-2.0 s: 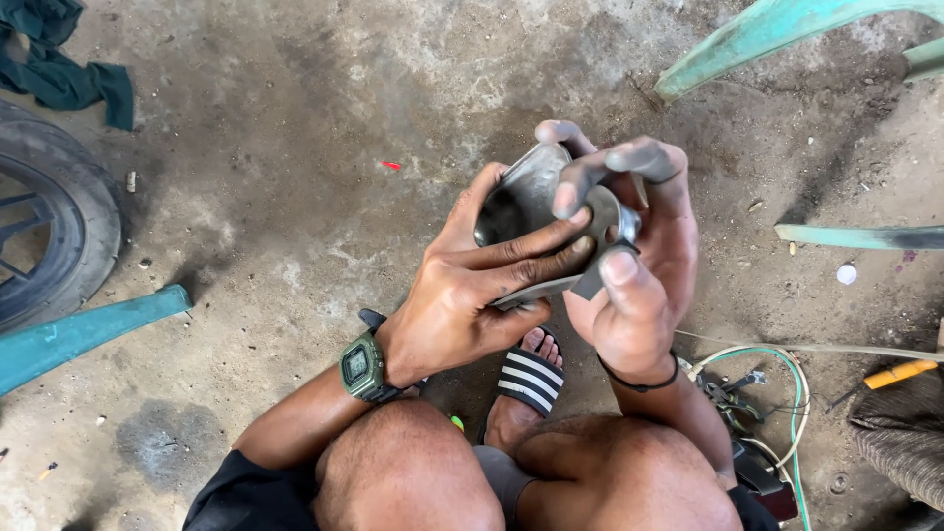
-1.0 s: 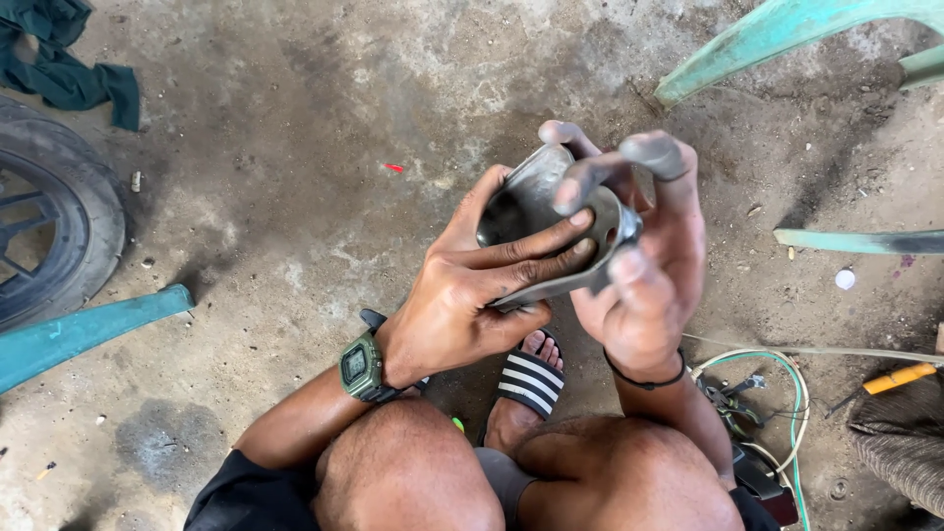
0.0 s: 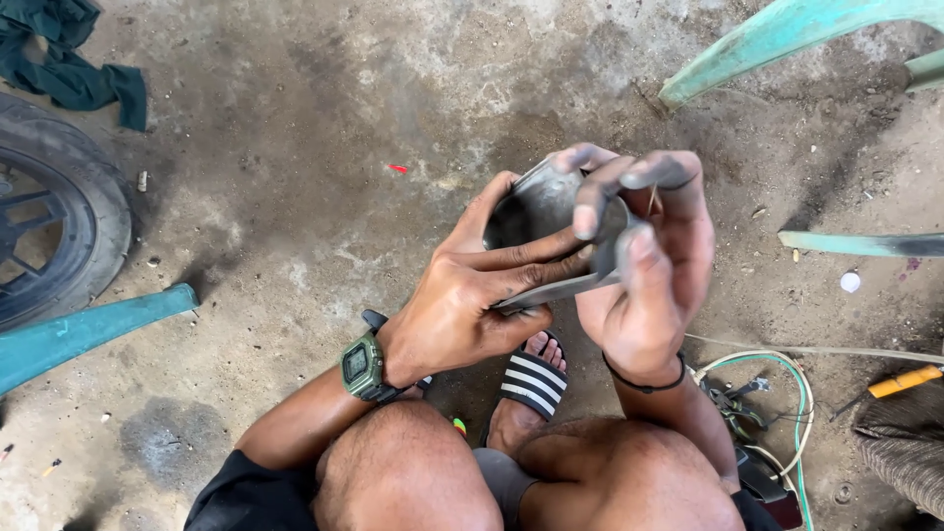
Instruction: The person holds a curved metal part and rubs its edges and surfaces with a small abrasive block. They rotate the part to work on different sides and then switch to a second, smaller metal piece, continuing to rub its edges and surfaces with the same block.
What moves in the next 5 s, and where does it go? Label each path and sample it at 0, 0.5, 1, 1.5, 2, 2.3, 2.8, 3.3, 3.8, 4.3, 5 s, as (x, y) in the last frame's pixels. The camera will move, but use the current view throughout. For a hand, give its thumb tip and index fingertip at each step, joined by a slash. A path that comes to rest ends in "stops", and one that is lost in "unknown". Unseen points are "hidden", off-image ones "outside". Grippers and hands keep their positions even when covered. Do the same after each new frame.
curved shiny metal cover: (549, 227) (554, 225) (550, 229) (546, 237) (552, 247) (557, 243) (549, 240) (552, 234) (552, 241) (550, 243) (559, 272)
small dark abrasive piece: (614, 254) (627, 244) (594, 251) (587, 256) (585, 277) (614, 201) (597, 271) (626, 253) (624, 253) (630, 236) (630, 273)
left hand: (545, 297)/(586, 260) (547, 298)/(590, 259) (549, 301)/(579, 270) (538, 298)/(578, 279) (530, 300)/(553, 307) (548, 303)/(585, 269) (549, 291)/(581, 258) (562, 298)/(586, 263) (560, 305)/(590, 268) (532, 305)/(574, 241) (533, 316)/(586, 225)
right hand: (639, 233)/(626, 189) (649, 229)/(639, 168) (627, 230)/(624, 170) (623, 237)/(629, 173) (611, 264)/(612, 167) (627, 189)/(632, 177) (617, 253)/(607, 176) (649, 263)/(604, 227) (643, 250)/(619, 244) (632, 259)/(628, 215) (617, 274)/(614, 233)

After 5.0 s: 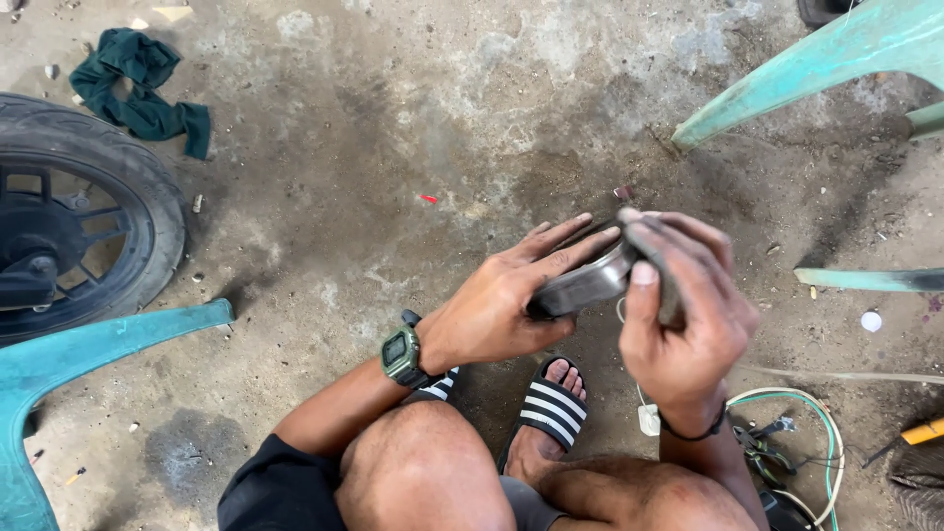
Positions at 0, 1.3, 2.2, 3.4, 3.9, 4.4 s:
curved shiny metal cover: (584, 277) (867, 238) (638, 208) (585, 211) (571, 206) (571, 211)
small dark abrasive piece: (652, 265) outside (696, 257) (667, 231) (641, 233) (655, 203)
left hand: (558, 321)/(609, 233) (728, 323)/outside (646, 291)/(689, 217) (589, 287)/(630, 218) (566, 284)/(609, 212) (578, 285)/(617, 218)
right hand: (640, 266)/(637, 231) outside (672, 303)/(702, 243) (646, 313)/(673, 184) (637, 278)/(648, 203) (658, 278)/(661, 178)

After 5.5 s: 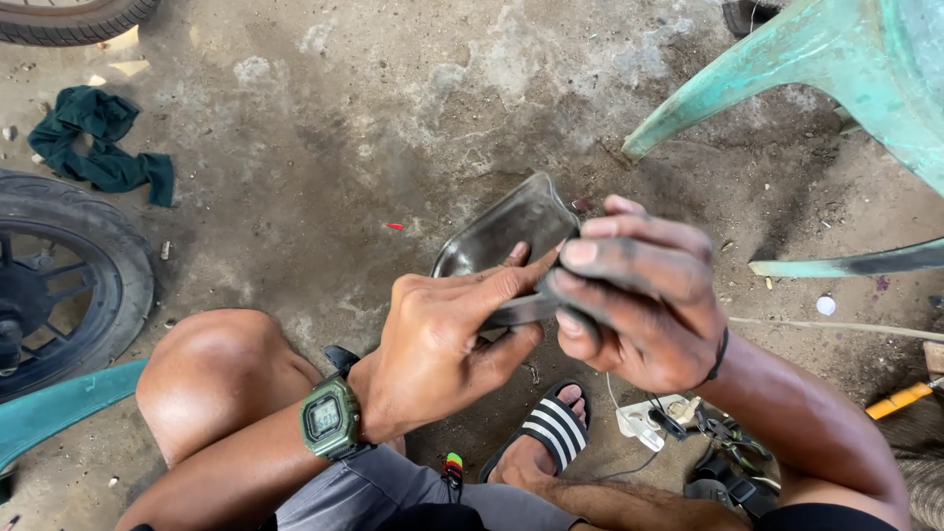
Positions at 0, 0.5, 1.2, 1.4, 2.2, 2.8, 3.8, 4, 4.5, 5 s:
small dark abrasive piece: (558, 289) (583, 248) (569, 295) (563, 273) (572, 262) (580, 253) (576, 239) (565, 272) (539, 286) (537, 280)
left hand: (531, 319)/(551, 260) (531, 315)/(551, 257) (533, 331)/(550, 274) (529, 330)/(538, 275) (533, 317)/(548, 259) (522, 316)/(552, 255) (525, 310)/(549, 254) (510, 318)/(546, 256) (518, 316)/(534, 270) (519, 313)/(532, 264)
right hand: (567, 328)/(561, 277) (564, 328)/(585, 214) (564, 345)/(571, 275) (559, 334)/(568, 256) (562, 325)/(571, 237) (565, 328)/(589, 240) (559, 303)/(581, 220) (556, 330)/(569, 261) (551, 333)/(540, 287) (537, 318)/(538, 279)

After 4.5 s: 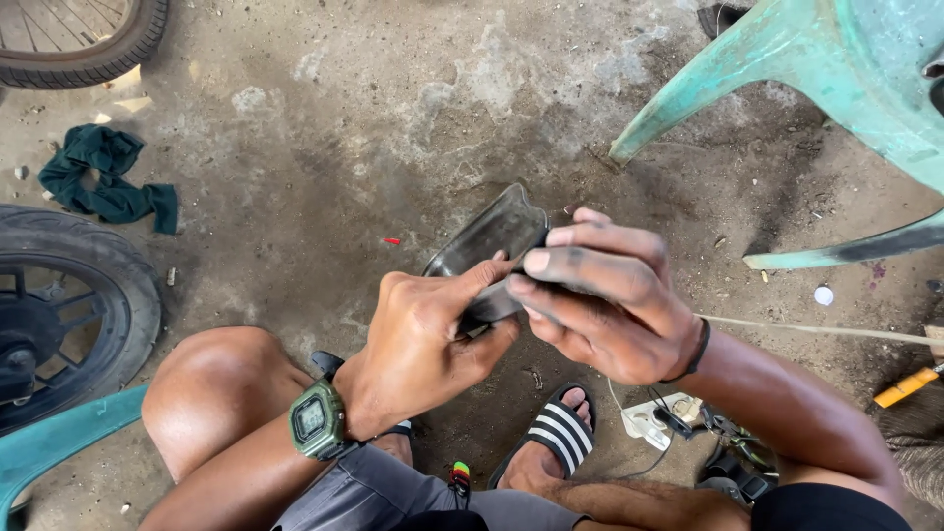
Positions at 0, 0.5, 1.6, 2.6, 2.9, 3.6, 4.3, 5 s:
curved shiny metal cover: (490, 254) (490, 252) (486, 248) (494, 241) (489, 244) (502, 249) (500, 255) (516, 249)
small dark abrasive piece: (519, 280) (517, 275) (527, 278) (556, 232) (537, 280) (560, 241) (530, 287) (496, 293)
left hand: (506, 313)/(518, 268) (507, 311)/(516, 263) (501, 311)/(525, 252) (515, 295)/(532, 240) (516, 299)/(535, 241) (513, 313)/(531, 250) (493, 317)/(525, 264) (504, 307)/(516, 258)
right hand: (534, 324)/(520, 281) (519, 311)/(518, 274) (531, 324)/(524, 277) (535, 295)/(565, 218) (540, 318)/(540, 273) (551, 310)/(566, 232) (548, 320)/(532, 290) (503, 282)/(521, 165)

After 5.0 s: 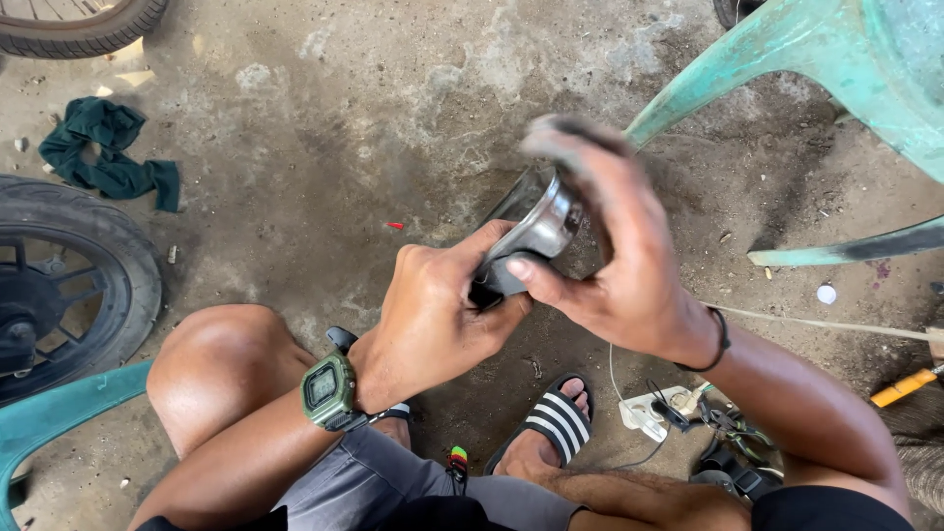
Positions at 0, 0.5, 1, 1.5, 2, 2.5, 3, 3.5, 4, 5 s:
curved shiny metal cover: (525, 233) (523, 229) (506, 249) (504, 265) (543, 325) (575, 343) (575, 311) (528, 289) (518, 307) (456, 283)
small dark abrasive piece: (506, 274) (500, 274) (561, 244) (589, 244) (671, 383) (696, 403) (704, 395) (647, 352) (596, 330) (528, 279)
left hand: (511, 291)/(524, 242) (491, 291)/(514, 249) (505, 297)/(517, 271) (511, 308)/(532, 242) (528, 358)/(536, 337) (570, 364)/(578, 343) (567, 336)/(568, 312) (521, 290)/(509, 270) (508, 312)/(494, 268) (428, 285)/(421, 254)
right hand: (513, 263)/(534, 145) (489, 278)/(530, 141) (548, 249)/(528, 221) (564, 270)/(588, 279) (651, 395)/(667, 396) (694, 411)/(679, 413) (706, 407)/(678, 390) (640, 370)/(623, 343) (598, 339)/(588, 332) (516, 295)/(513, 292)

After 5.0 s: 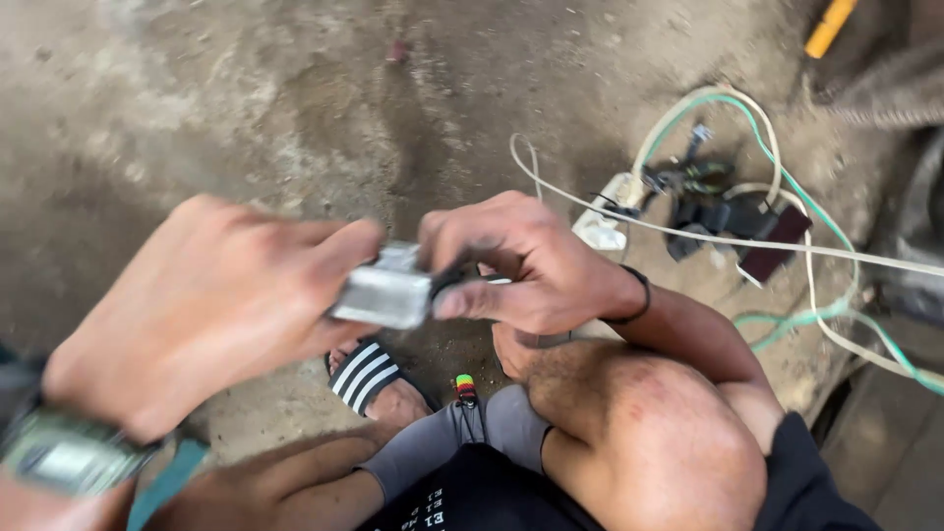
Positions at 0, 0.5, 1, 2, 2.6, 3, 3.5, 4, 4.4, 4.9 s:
curved shiny metal cover: (383, 289) (444, 239) (450, 238) (452, 274) (452, 270) (448, 269) (449, 266) (450, 260) (461, 263) (467, 276)
small dark abrasive piece: (448, 280) (499, 243) (503, 249) (513, 302) (498, 284) (497, 280) (514, 298) (515, 287) (523, 294) (520, 303)
left hand: (354, 303)/(325, 279) (449, 250)/(402, 213) (458, 275)/(404, 206) (461, 305)/(401, 221) (462, 301)/(396, 215) (465, 298)/(393, 213) (450, 302)/(380, 205) (451, 301)/(386, 205) (455, 305)/(395, 203) (473, 317)/(411, 217)
right hand: (438, 313)/(439, 298) (485, 256)/(511, 265) (497, 258)/(510, 271) (502, 323)/(505, 316) (482, 306)/(516, 303) (482, 301)/(511, 300) (497, 317)/(491, 308) (497, 315)/(506, 300) (503, 318)/(524, 305) (495, 329)/(544, 325)

